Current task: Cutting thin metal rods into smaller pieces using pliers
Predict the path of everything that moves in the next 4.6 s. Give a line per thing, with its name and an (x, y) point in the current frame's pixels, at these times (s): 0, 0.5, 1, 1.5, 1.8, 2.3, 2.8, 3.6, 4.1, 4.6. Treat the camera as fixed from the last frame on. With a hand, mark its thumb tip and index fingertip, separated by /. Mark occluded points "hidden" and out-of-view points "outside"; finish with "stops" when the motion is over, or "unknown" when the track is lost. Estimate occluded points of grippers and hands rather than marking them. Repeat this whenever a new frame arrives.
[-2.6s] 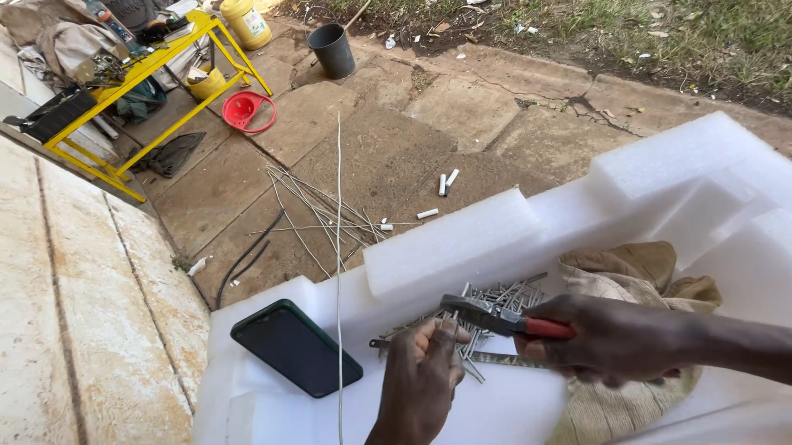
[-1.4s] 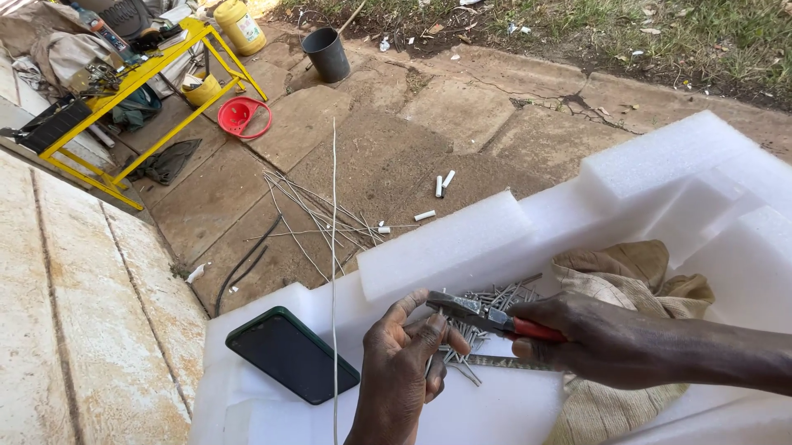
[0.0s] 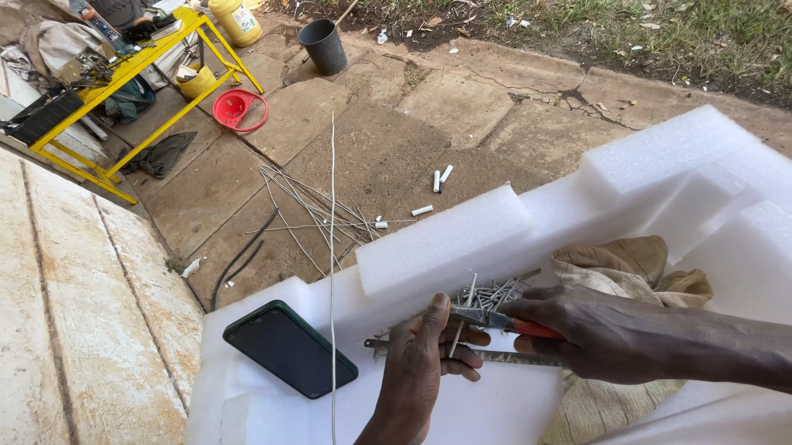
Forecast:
red-handled pliers: (510, 324) (515, 328) (511, 309) (525, 294) (525, 305) (523, 322) (516, 297) (520, 310) (538, 287) (543, 395)
short thin metal rod: (460, 326) (459, 335) (452, 313) (447, 314) (453, 324) (449, 319) (445, 321) (440, 307) hidden hidden
left hand: (441, 296)/(476, 326) (444, 298)/(465, 337) (458, 315)/(473, 332) (449, 325)/(465, 320) (461, 345)/(471, 341) (467, 340)/(473, 331) (448, 321)/(467, 349) (446, 309)/(456, 345) (436, 319)/(431, 343) (491, 352)/(474, 303)
right hand: (511, 343)/(510, 342) (509, 347)/(535, 346) (513, 329)/(538, 333) (524, 316)/(563, 311) (529, 328)/(565, 344) (522, 325)/(525, 352) (541, 307)/(520, 298) (532, 336)/(544, 345) (550, 302)/(585, 307) (571, 401)/(589, 398)

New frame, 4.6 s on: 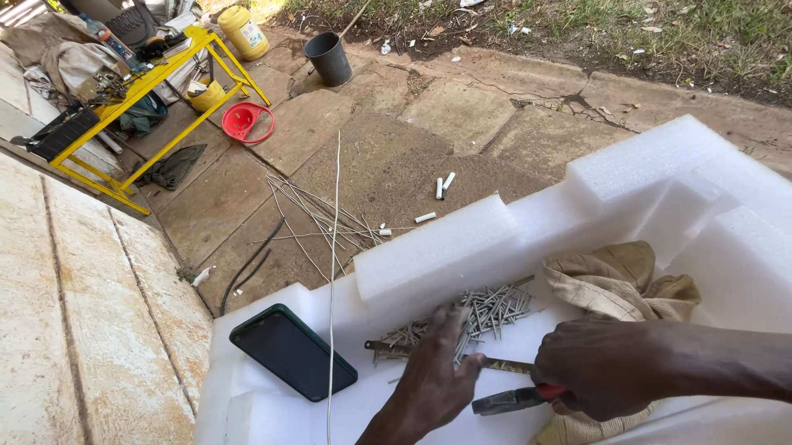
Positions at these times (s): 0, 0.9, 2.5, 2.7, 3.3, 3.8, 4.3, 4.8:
red-handled pliers: (535, 396) (530, 395) (508, 390) (511, 388) (516, 390) (513, 391) stops
long thin metal rod: (333, 290) (333, 273) (308, 331) (315, 287) (382, 285) (372, 307) (384, 308) (398, 323)
left hand: (484, 354)/(468, 306) (341, 307)/(336, 271) (338, 387)/(323, 349) (339, 313)/(328, 291) (395, 281)/(370, 258) (388, 341)/(369, 307) (386, 313)/(384, 290) (398, 331)/(401, 313)
right hand: (561, 402)/(579, 398) (558, 398)/(568, 394) (537, 385)/(548, 384) (548, 379)/(552, 385) (540, 384)/(547, 385) (544, 383)/(552, 385) (544, 384)/(553, 390) (540, 383)/(557, 384)

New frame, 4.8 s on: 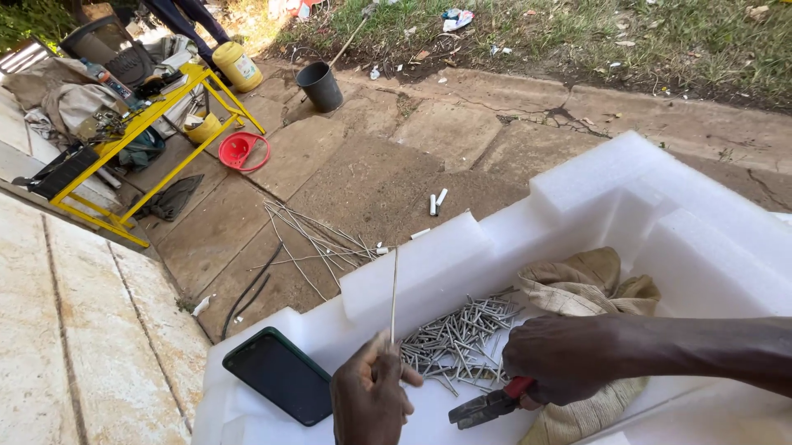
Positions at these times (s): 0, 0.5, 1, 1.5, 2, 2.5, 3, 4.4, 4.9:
red-handled pliers: (505, 399) (481, 324) (471, 313) (462, 320) (457, 325) (455, 326) (457, 322) (478, 328) (466, 326)
long thin metal rod: (392, 342) (393, 359) (421, 359) (418, 357) (412, 356) (412, 345) (415, 345) (428, 343) (415, 338)
left hand: (393, 350)/(396, 332) (399, 391)/(404, 356) (424, 398)/(427, 367) (415, 372)/(424, 386) (417, 340)/(438, 340) (417, 338)/(438, 342) (418, 343)/(434, 347) (427, 340)/(437, 363) (420, 328)/(417, 363)
right hand: (533, 393)/(549, 393) (499, 347)/(513, 345) (480, 341)/(497, 338) (473, 347)/(480, 339) (466, 352)/(475, 335) (468, 351)/(476, 340) (464, 344)/(478, 340) (475, 356)/(500, 356) (461, 342)/(495, 363)

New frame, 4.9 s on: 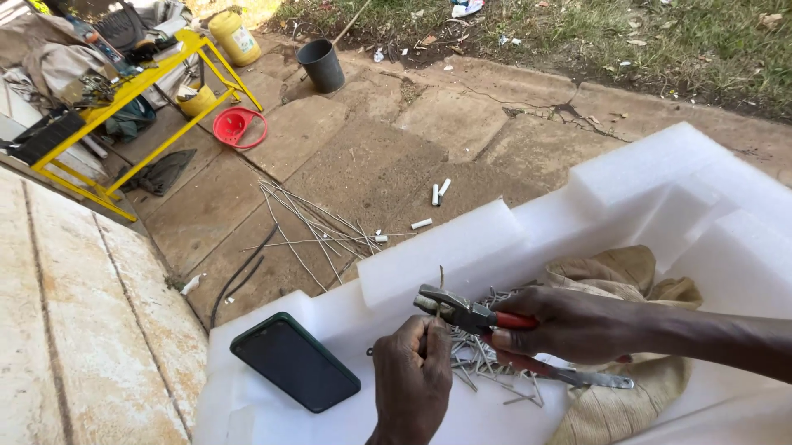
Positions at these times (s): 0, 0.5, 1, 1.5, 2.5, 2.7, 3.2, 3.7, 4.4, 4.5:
red-handled pliers: (491, 321) (503, 308) (497, 319) (502, 299) (509, 304) (505, 323) (505, 296) (510, 325) (493, 314) (495, 302)
long thin metal rod: (434, 331) (425, 322) (429, 323) (430, 324) (435, 323) (428, 324) (427, 323) (409, 341) (423, 346) (425, 340)
left hand: (439, 320)/(435, 357) (429, 317)/(432, 348) (428, 320)/(424, 356) (433, 319)/(425, 358) (439, 322)/(444, 349) (429, 319)/(447, 329) (427, 318)/(429, 353) (406, 317)/(431, 306) (426, 322)/(416, 284) (429, 318)/(434, 297)
right hand: (486, 338)/(521, 362) (500, 323)/(533, 339) (500, 330)/(509, 348) (503, 317)/(511, 316) (508, 323)/(525, 323) (505, 331)/(499, 355) (509, 310)/(507, 295) (514, 339)/(523, 361) (493, 332)/(527, 334) (495, 322)/(524, 321)

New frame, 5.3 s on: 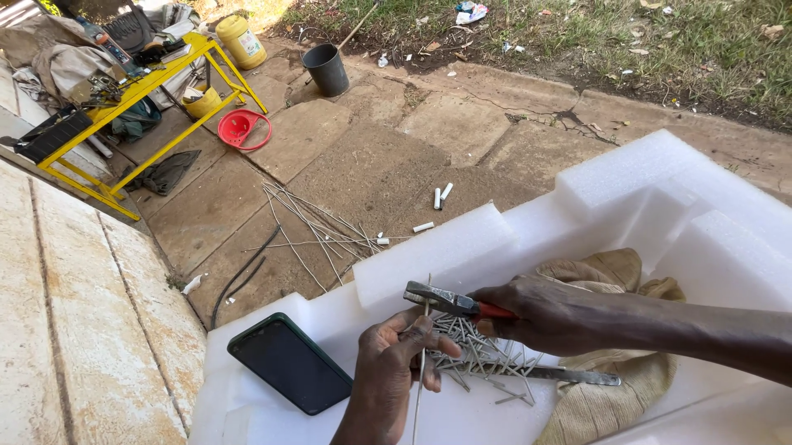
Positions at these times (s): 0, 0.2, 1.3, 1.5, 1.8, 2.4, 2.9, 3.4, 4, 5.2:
red-handled pliers: (476, 308) (467, 316) (475, 324) (476, 321) (478, 318) (487, 322) (494, 324) (498, 305) (504, 303) (504, 314)
long thin metal rod: (422, 358) (419, 363) (428, 363) (429, 363) (431, 365) (435, 367) (433, 360) (429, 357) (432, 340) (432, 336)
left hand: (431, 318)/(438, 310) (429, 315)/(441, 327) (433, 318)/(445, 331) (435, 319)/(449, 328) (438, 320)/(451, 329) (442, 320)/(455, 342) (436, 318)/(452, 339) (439, 312)/(451, 348) (438, 313)/(444, 354) (434, 316)/(448, 332)
right hand: (478, 327)/(488, 331) (475, 331)/(483, 333) (471, 348)/(523, 343) (477, 343)/(525, 341) (485, 343)/(490, 310) (490, 339)/(507, 341) (501, 339)/(524, 353) (496, 323)/(515, 338) (506, 323)/(487, 315) (505, 333)/(520, 336)

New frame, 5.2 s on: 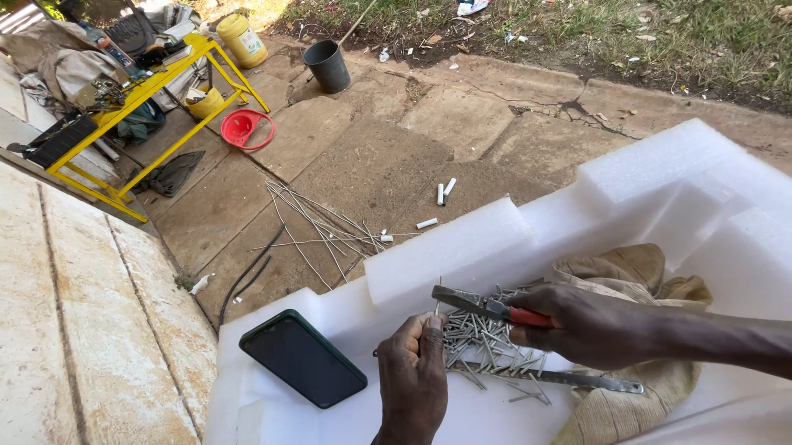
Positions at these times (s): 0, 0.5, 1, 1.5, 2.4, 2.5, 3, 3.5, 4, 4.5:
red-handled pliers: (507, 314) (507, 306) (507, 321) (497, 319) (482, 313) (483, 316) (485, 315) (490, 321) (490, 319) (510, 301)
long thin metal rod: (434, 336) (424, 340) (424, 334) (429, 342) (434, 359) (436, 360) (437, 360) (439, 358) (437, 342) (431, 329)
left hand: (436, 316)/(451, 332) (423, 315)/(444, 322) (423, 313)/(436, 294) (431, 312)/(419, 285) (440, 318)/(454, 328) (442, 322)/(455, 328) (444, 319)/(459, 328) (449, 325)/(463, 342) (441, 316)/(458, 347) (436, 321)/(454, 330)
right hand: (508, 333)/(524, 336) (533, 316)/(503, 295) (512, 332)/(514, 348) (498, 338)/(532, 344) (481, 330)/(496, 335) (484, 333)/(473, 323) (491, 330)/(495, 330) (487, 353)/(526, 343) (500, 338)/(517, 351) (522, 322)/(519, 320)

